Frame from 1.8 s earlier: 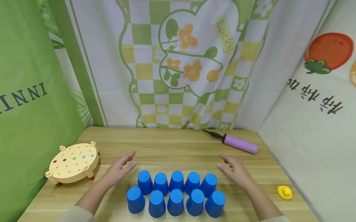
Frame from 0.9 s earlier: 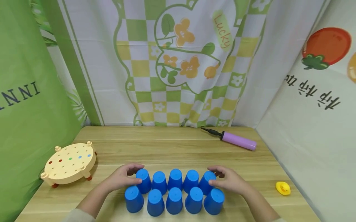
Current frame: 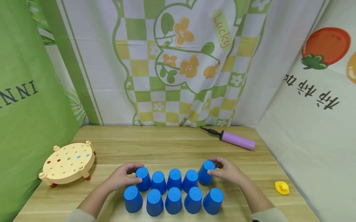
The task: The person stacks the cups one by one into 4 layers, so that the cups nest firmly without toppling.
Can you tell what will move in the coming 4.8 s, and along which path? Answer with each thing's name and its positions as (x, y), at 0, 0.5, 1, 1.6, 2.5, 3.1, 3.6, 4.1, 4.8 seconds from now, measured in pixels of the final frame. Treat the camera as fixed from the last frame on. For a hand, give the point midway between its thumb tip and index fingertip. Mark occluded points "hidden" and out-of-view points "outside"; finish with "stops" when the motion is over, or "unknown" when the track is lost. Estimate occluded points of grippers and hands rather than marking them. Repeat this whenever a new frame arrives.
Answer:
blue plastic cup: (143, 179) (143, 179) (143, 179) (142, 171) (164, 155) (171, 157) stops
blue plastic cup: (206, 172) (195, 155) (187, 156) stops
blue plastic cup: (213, 201) (213, 201) (213, 201) (213, 201) (213, 201) (213, 201) (212, 199) (213, 197) (215, 178)
left hand: (147, 170) (147, 171) (147, 171) (144, 163) (168, 147) (175, 151) stops
right hand: (209, 164) (198, 148) (189, 150) (191, 148) (208, 167) (218, 186) (216, 191) (216, 190) (218, 171)

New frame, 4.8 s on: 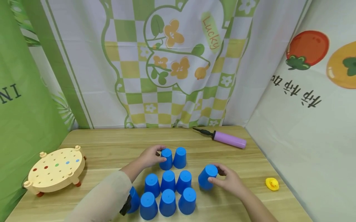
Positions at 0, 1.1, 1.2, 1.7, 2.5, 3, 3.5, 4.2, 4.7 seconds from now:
blue plastic cup: (152, 184) (152, 184) (152, 184) (152, 184) (146, 161) (149, 160) stops
blue plastic cup: (208, 177) (195, 156) (195, 157) (194, 158) (191, 159) stops
left hand: (169, 152) (157, 176) (157, 176) (156, 178) (149, 154) (153, 153) (153, 153) (148, 155) (135, 185)
right hand: (211, 170) (198, 150) (197, 151) (196, 152) (194, 153) (194, 152) (200, 151) (193, 168) (191, 189)

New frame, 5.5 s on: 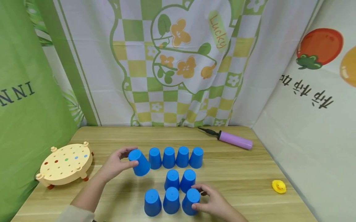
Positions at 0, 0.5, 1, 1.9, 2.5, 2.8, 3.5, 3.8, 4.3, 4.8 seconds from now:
blue plastic cup: (139, 162) (157, 143) (161, 144) stops
blue plastic cup: (191, 202) (192, 204) (193, 205) (195, 178) (183, 144) (180, 143) stops
left hand: (141, 154) (159, 135) (165, 136) (167, 136) (167, 137) (165, 136) (151, 152) (157, 158) (170, 167) (175, 171)
right hand: (193, 193) (194, 196) (195, 195) (200, 170) (187, 137) (183, 136) (181, 137) (181, 137) (189, 144) (191, 169)

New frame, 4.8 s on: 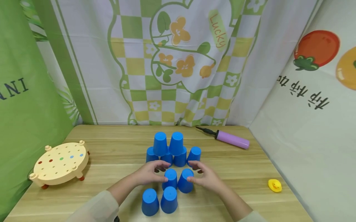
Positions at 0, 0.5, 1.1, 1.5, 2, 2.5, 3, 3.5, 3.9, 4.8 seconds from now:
blue plastic cup: (170, 179) (170, 178) (170, 178) (170, 178) (168, 176) (164, 157) (163, 129) (168, 126) stops
blue plastic cup: (186, 181) (186, 180) (196, 155) (195, 144) stops
left hand: (173, 170) (174, 171) (174, 170) (174, 171) (172, 168) (165, 149) (165, 120) (172, 119) (173, 119) (157, 145)
right hand: (189, 168) (189, 173) (200, 149) (198, 137) (196, 136) (195, 136) (197, 139) (202, 143) (207, 150) (179, 184)

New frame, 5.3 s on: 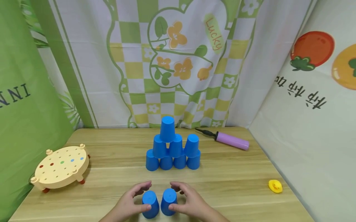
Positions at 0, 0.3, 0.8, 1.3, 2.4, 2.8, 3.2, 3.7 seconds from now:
blue plastic cup: (150, 204) (150, 204) (151, 204) (150, 205) (151, 205) (150, 193) (156, 141) (173, 110)
blue plastic cup: (169, 202) (169, 201) (183, 158) (187, 130) stops
left hand: (155, 189) (155, 195) (155, 197) (155, 198) (155, 197) (153, 184) (158, 135) (176, 103)
right hand: (172, 191) (172, 190) (187, 151) (190, 122) (189, 122) (192, 123) (197, 129) (200, 137)

